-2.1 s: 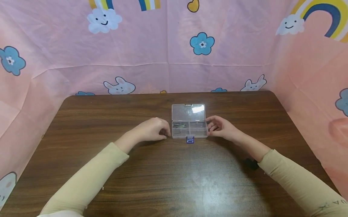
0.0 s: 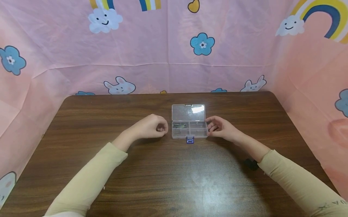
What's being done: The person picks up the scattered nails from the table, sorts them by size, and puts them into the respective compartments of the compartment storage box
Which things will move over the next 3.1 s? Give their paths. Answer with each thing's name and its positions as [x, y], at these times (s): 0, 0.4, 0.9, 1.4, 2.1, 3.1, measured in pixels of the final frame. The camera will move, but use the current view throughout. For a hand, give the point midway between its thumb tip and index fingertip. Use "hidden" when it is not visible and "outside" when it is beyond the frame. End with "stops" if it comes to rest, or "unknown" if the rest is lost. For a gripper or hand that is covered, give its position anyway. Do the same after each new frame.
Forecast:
small metal nail: [166, 133] [171, 129] [178, 127] [180, 130] hidden hidden
left hand: [160, 132] [164, 129] [169, 129] [173, 131] [173, 131] [158, 129]

